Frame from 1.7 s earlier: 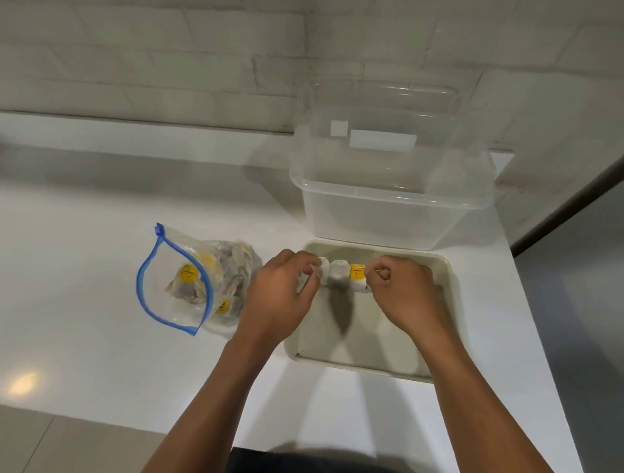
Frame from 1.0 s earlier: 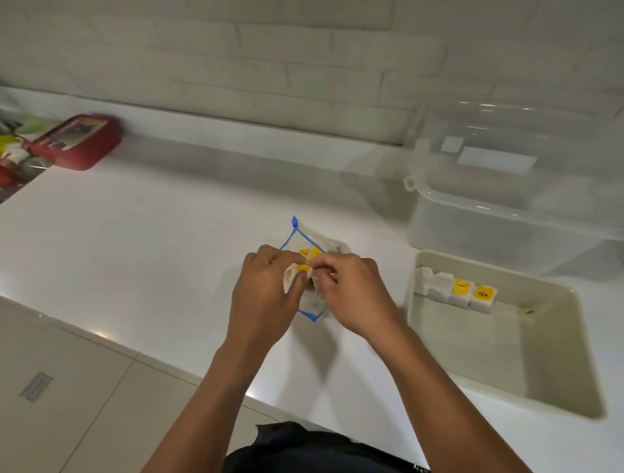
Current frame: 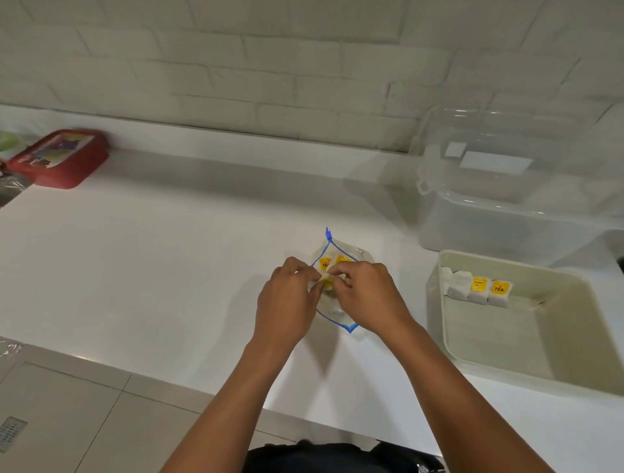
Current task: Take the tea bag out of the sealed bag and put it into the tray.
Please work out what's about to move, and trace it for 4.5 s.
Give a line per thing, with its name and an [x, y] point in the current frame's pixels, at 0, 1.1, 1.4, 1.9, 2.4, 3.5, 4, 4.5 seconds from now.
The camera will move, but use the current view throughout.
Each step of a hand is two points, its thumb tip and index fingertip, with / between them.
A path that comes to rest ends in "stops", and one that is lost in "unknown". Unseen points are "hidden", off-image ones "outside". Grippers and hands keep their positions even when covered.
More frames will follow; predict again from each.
tea bag with yellow tag: hidden [373, 263] [444, 271] [539, 316] [529, 298] stops
tea bag with yellow tag: hidden [350, 249] [421, 263] [497, 299] [504, 304] [509, 311] [510, 310] [528, 305]
left hand: [318, 280]/[317, 274] [343, 251]/[344, 256] [412, 261]/[408, 258] [486, 295]/[486, 291] [490, 302]/[491, 299] [494, 310]/[497, 307] [497, 310]/[496, 306] [520, 304]/[516, 303]
right hand: [338, 275]/[329, 277] [383, 257]/[383, 263] [456, 263]/[452, 270] [554, 310]/[543, 317] [552, 303]/[539, 300] [534, 313]/[531, 306] [532, 315]/[528, 315] [560, 309]/[543, 305]

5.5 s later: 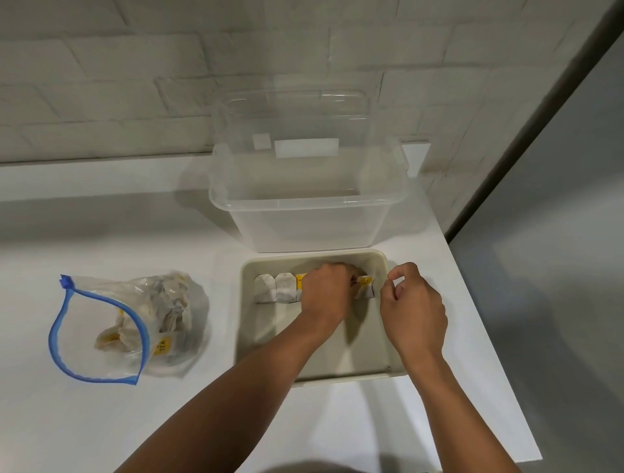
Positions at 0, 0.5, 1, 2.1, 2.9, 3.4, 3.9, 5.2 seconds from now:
left hand: [354, 279]/[351, 282] [359, 273]/[347, 272] [351, 280]/[345, 284] [328, 297]/[335, 290] [330, 299]/[341, 291] [327, 309]/[331, 310] [312, 279]/[312, 277] [54, 372]/[64, 337]
right hand: [393, 281]/[392, 278] [355, 323]/[351, 309] [353, 320]/[351, 301] [352, 314]/[351, 298] [350, 314]/[351, 291] [350, 307]/[355, 284] [328, 290]/[327, 279] [101, 332]/[110, 338]

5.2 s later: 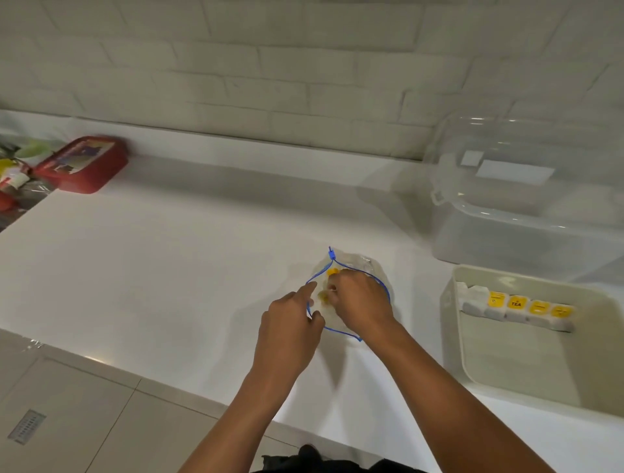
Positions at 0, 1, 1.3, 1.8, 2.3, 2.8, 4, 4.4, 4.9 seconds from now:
tea bag with yellow tag: hidden [336, 289] [355, 271] [347, 300] [362, 285] [378, 301] [462, 311] [464, 307] [459, 310]
tea bag with yellow tag: hidden [319, 288] [324, 286] [335, 281] [329, 282] [368, 283] [461, 305] [464, 301] [459, 300]
left hand: [312, 310]/[314, 284] [323, 291]/[325, 294] [314, 279]/[313, 285] [331, 279]/[325, 287] [326, 281]/[320, 283] [361, 287]/[372, 275] [456, 296]/[454, 301] [459, 295]/[457, 300] [454, 294]/[453, 296]
right hand: [333, 289]/[336, 296] [347, 279]/[335, 276] [368, 264]/[359, 268] [352, 291]/[345, 290] [373, 285]/[366, 290] [382, 292]/[377, 296] [469, 307]/[464, 315] [472, 304]/[487, 319] [468, 304]/[474, 317]

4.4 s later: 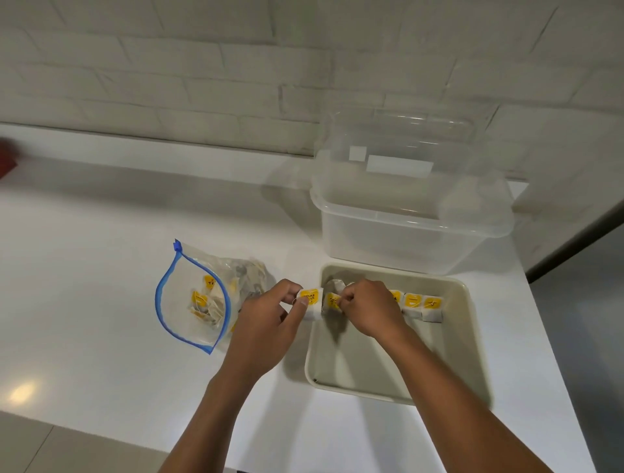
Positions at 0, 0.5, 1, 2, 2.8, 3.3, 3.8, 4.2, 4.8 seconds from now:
tea bag with yellow tag: [310, 301] [308, 300] [306, 301] [334, 296] [354, 305] [354, 303] stops
left hand: [305, 295]/[303, 301] [303, 295]/[301, 297] [303, 295]/[303, 296] [327, 288]/[329, 290] [319, 306]/[316, 283] [322, 312]/[323, 292] [323, 311]/[323, 293] stops
right hand: [343, 301]/[351, 316] [342, 301]/[347, 314] [339, 288]/[354, 300] [364, 306]/[346, 293] [367, 311]/[366, 318] [366, 313]/[364, 320] [370, 317]/[364, 328] [361, 316]/[351, 313] [356, 310]/[349, 310]

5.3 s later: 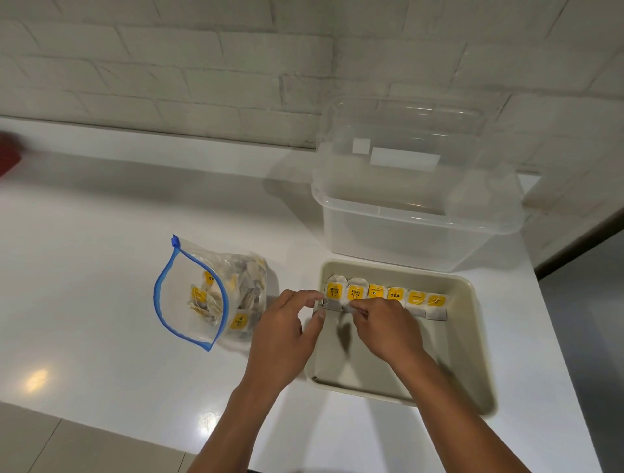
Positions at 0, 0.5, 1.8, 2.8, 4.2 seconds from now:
tea bag with yellow tag: hidden hidden hidden [162, 306] [154, 276]
left hand: [320, 312]/[324, 296] [319, 310]/[320, 293] [167, 309]/[177, 289] [156, 308]/[150, 319] [159, 280]/[140, 293]
right hand: [354, 306]/[348, 309] [362, 302]/[351, 296] [206, 291]/[205, 296] [201, 303]/[203, 314] [224, 265]/[219, 269]

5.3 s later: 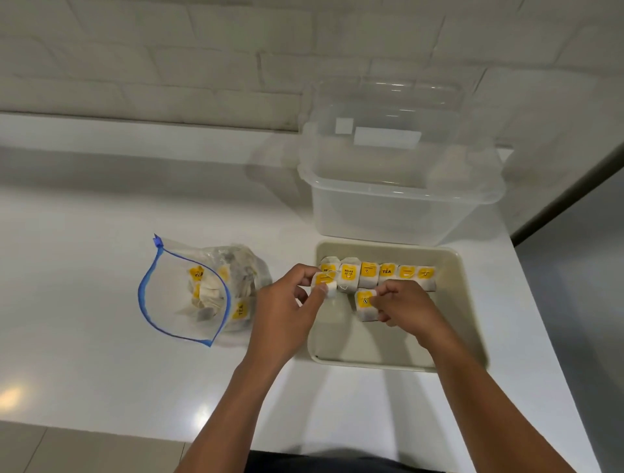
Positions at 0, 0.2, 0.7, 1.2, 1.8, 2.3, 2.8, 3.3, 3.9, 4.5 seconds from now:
tea bag with yellow tag: [366, 304] [367, 299] [372, 282] stops
tea bag with yellow tag: [325, 284] [328, 285] [338, 287] [341, 288] [352, 277] [393, 291] [394, 289] [390, 288] stops
left hand: [325, 284]/[325, 280] [327, 284]/[329, 280] [336, 287]/[339, 284] [340, 285]/[342, 285] [349, 279]/[348, 270] [378, 293]/[371, 263] [321, 292]/[322, 268] [321, 294]/[324, 274] stops
right hand: [372, 301]/[373, 302] [375, 297]/[370, 290] [381, 279]/[380, 282] [380, 269]/[390, 283] [398, 285]/[387, 293] [398, 286]/[397, 292] [402, 284]/[401, 292] [397, 280]/[391, 283] [398, 274]/[406, 284] [406, 286]/[407, 300]

